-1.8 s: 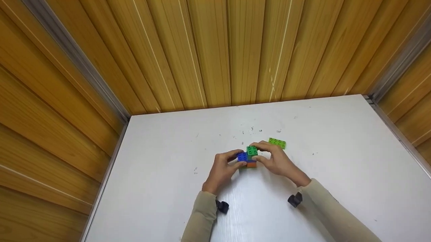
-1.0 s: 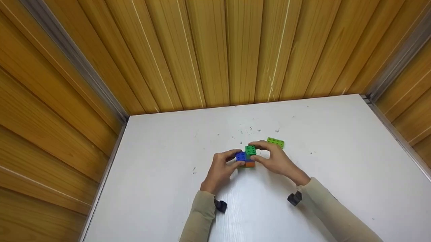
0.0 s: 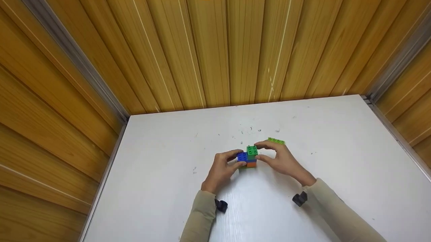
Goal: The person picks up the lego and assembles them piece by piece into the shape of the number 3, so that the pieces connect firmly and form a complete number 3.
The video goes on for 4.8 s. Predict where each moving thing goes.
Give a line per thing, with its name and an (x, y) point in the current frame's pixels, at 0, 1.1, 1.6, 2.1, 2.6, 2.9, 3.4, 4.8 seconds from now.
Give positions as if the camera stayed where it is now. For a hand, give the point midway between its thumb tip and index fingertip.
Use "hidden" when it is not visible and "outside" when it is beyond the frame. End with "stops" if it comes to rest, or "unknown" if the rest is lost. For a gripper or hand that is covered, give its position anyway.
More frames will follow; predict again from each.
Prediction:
right hand: (258, 153) (276, 145) (280, 143) (280, 144) (280, 144) (279, 145) (281, 144) (278, 137)

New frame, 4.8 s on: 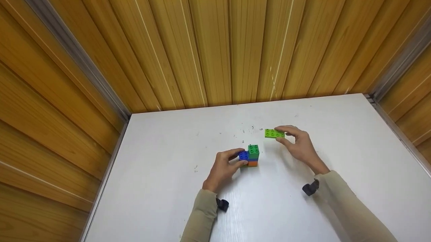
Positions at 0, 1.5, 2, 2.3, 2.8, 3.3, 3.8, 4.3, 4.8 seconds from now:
lime green flat lego plate: (275, 134) (260, 137) (254, 141) (251, 144) (249, 148) stops
right hand: (279, 136) (265, 139) (259, 144) (256, 146) (254, 149) stops

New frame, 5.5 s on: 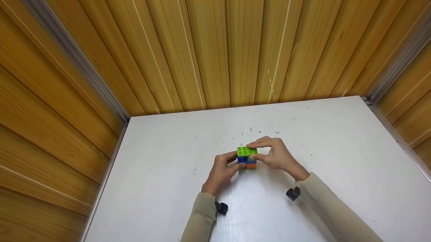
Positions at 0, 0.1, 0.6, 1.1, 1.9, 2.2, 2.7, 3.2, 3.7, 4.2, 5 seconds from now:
green square lego brick: (251, 159) (251, 159) (251, 159) (251, 159) (253, 158) (252, 156) (256, 150) (256, 149) (252, 144) (252, 145) (251, 148)
lime green flat lego plate: (247, 151) (247, 151) (247, 151) (248, 151) (248, 151) (247, 149) (250, 142) (251, 140) (246, 137) (245, 139) (245, 143)

